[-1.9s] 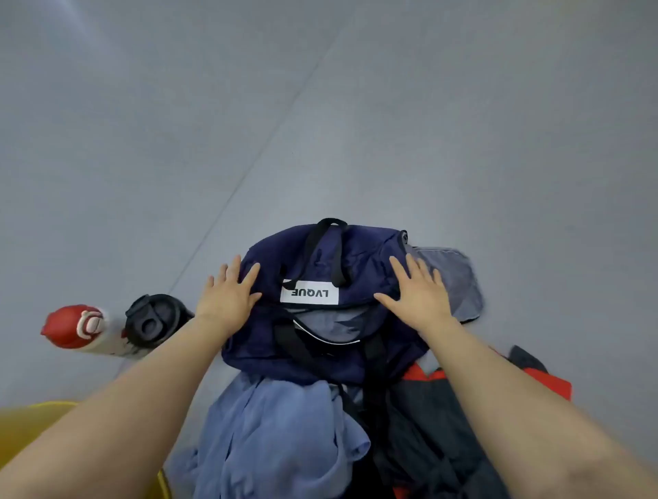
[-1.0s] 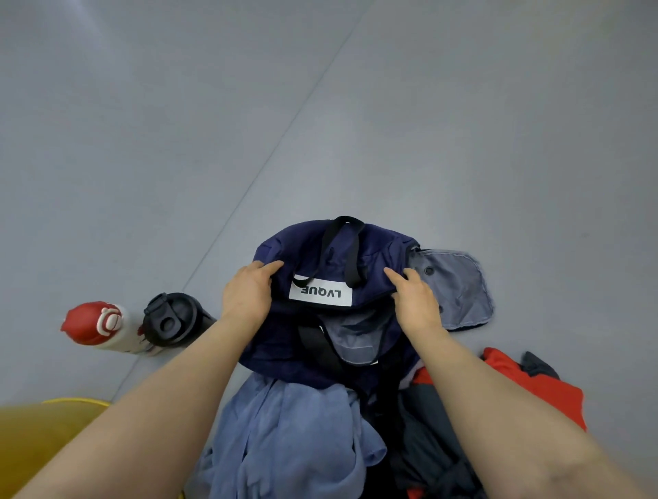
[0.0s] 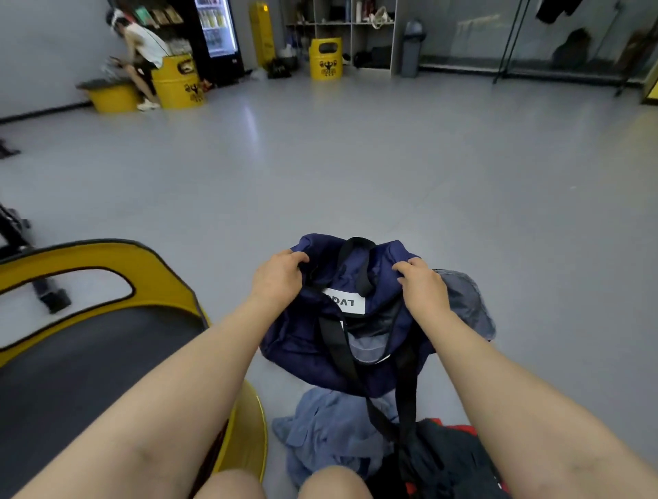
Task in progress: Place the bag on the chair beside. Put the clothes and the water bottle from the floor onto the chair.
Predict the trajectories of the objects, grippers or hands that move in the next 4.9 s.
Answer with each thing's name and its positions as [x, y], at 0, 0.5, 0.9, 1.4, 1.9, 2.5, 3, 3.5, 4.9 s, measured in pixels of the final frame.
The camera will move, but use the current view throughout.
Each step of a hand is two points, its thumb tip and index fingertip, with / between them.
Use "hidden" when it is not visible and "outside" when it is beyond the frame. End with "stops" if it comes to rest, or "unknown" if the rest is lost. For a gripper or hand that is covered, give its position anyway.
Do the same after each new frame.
navy duffel bag: [347, 317] [246, 349] [73, 435] outside outside outside outside stops
left hand: [292, 264]/[306, 255] [124, 310]/[150, 291] outside unknown
right hand: [405, 277]/[397, 266] [299, 268]/[283, 258] [100, 311]/[83, 304] outside outside outside unknown

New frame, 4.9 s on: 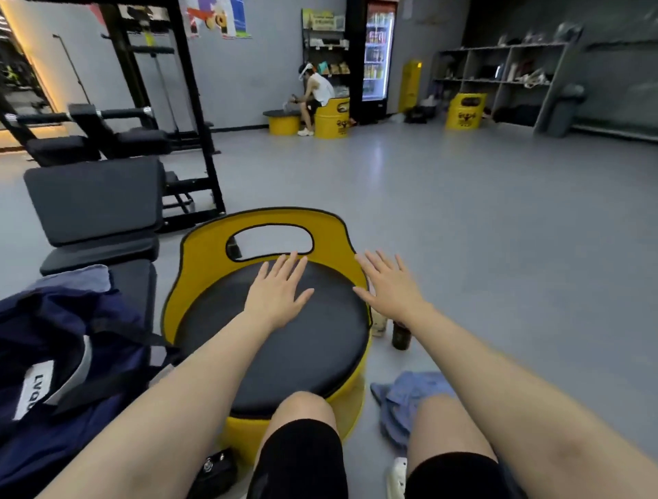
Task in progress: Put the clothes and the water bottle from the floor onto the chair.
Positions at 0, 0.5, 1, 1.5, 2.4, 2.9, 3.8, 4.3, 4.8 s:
light blue garment: [409, 399] [409, 399] [409, 399] [409, 399] [431, 414] [421, 399] [423, 316] [347, 269] [263, 284]
left hand: [313, 283]/[305, 250] [420, 318]/[418, 288] [442, 358]/[439, 336] [430, 378]/[426, 362] [421, 413]/[403, 386] [417, 387]/[410, 371] [422, 305]/[411, 290] [342, 258]/[331, 237] [243, 272]/[232, 250]
right hand: [354, 284]/[356, 251] [458, 329]/[468, 296] [482, 364]/[490, 343] [450, 381]/[457, 367] [435, 409]/[448, 392] [424, 380]/[426, 371] [425, 297]/[427, 287] [348, 248]/[350, 237] [250, 258]/[254, 247]

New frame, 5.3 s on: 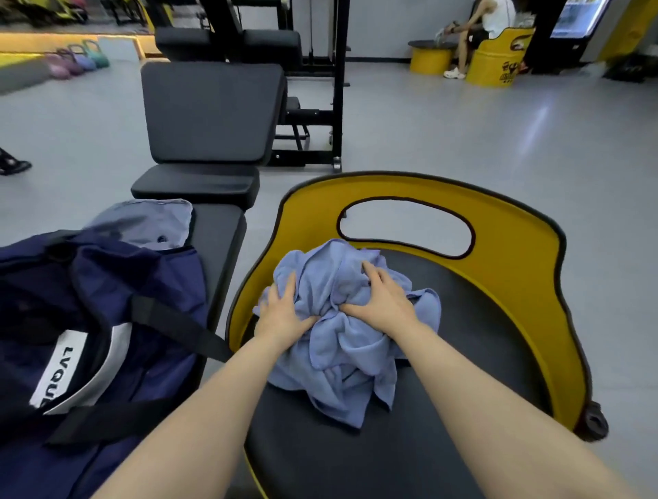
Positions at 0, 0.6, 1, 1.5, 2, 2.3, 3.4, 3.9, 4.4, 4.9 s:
light blue garment: [337, 321] [342, 325] [339, 297] [339, 273] [343, 273] [356, 275] stops
left hand: [325, 313]/[292, 270] [347, 367]/[335, 310] [347, 317]/[332, 274] [346, 289]/[334, 250] [349, 292]/[339, 255] [374, 308]/[363, 259] outside outside outside outside
right hand: [335, 302]/[360, 260] [349, 370]/[359, 297] [348, 321]/[357, 263] [351, 291]/[357, 238] [366, 300]/[368, 247] [404, 326]/[408, 265] outside outside outside outside

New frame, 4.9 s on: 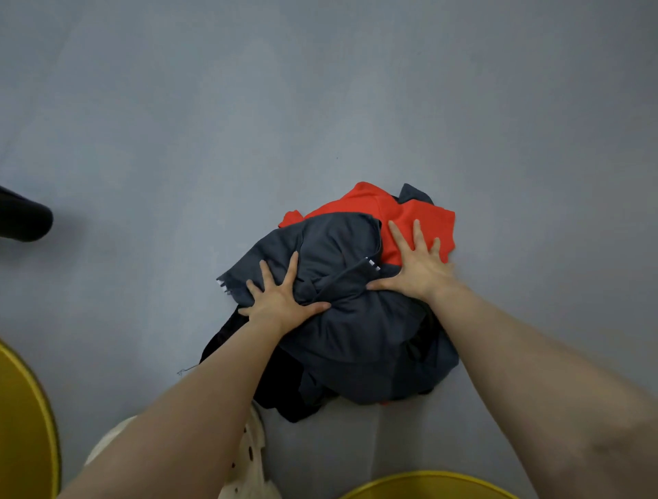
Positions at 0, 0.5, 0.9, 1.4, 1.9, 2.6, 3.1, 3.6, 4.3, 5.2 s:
dark gray and red clothes: [344, 293] [342, 302] [310, 288] [187, 249] hidden hidden hidden outside outside outside
left hand: [331, 303]/[294, 250] [321, 307]/[311, 259] [285, 290]/[277, 235] [78, 272]/[12, 137] unknown
right hand: [366, 288]/[391, 221] [353, 289]/[351, 245] [328, 274]/[319, 239] [178, 229]/[151, 172] unknown

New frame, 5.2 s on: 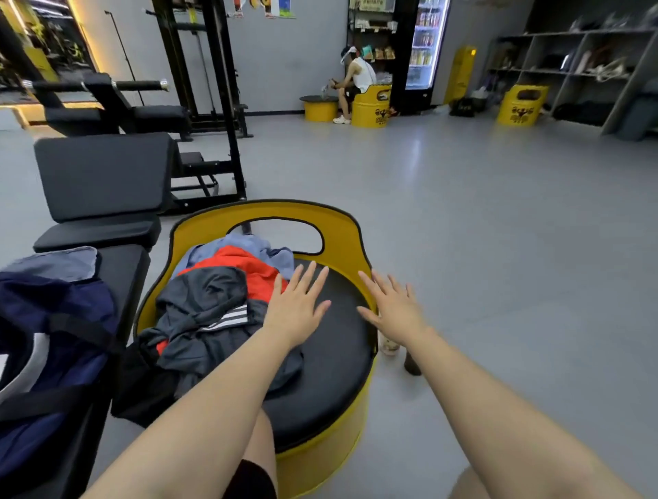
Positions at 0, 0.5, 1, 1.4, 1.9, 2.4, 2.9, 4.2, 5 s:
black shaker bottle: [412, 364] [412, 364] [412, 364] [412, 364] [421, 348] [431, 342] [443, 315] [345, 256] [350, 259]
left hand: [329, 297]/[325, 262] [427, 314]/[424, 282] [442, 330]/[442, 302] [424, 339]/[425, 315] [421, 356]/[414, 333] [425, 346]/[426, 327] [431, 320]/[437, 299] [329, 257]/[333, 232] [337, 261]/[339, 238]
right hand: [357, 305]/[361, 268] [453, 333]/[463, 292] [457, 350]/[465, 316] [438, 352]/[446, 324] [421, 354]/[429, 330] [430, 348]/[436, 327] [441, 321]/[449, 296] [338, 255]/[353, 232] [349, 261]/[366, 237]

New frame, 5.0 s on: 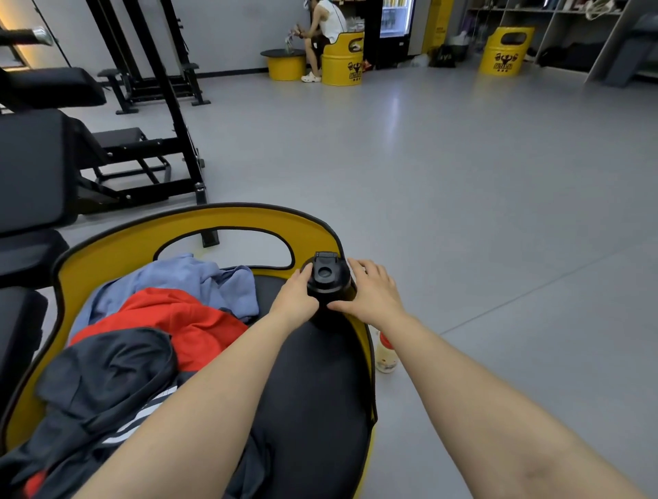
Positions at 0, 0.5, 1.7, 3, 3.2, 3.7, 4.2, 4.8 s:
white bottle with red cap: [387, 353] [387, 353] [395, 344] [445, 325] [446, 312] [368, 289] [340, 317] [344, 316]
left hand: [308, 299]/[310, 259] [380, 305]/[386, 264] [404, 346]/[392, 318] [448, 325]/[444, 286] [442, 314]/[449, 264] [355, 287]/[364, 224] [323, 320]/[330, 266] [331, 325]/[338, 272]
right hand: [327, 298]/[348, 255] [413, 340]/[430, 297] [398, 351]/[406, 323] [442, 319]/[456, 302] [440, 303]/[455, 283] [351, 274]/[377, 249] [323, 307]/[347, 279] [331, 310]/[353, 282]

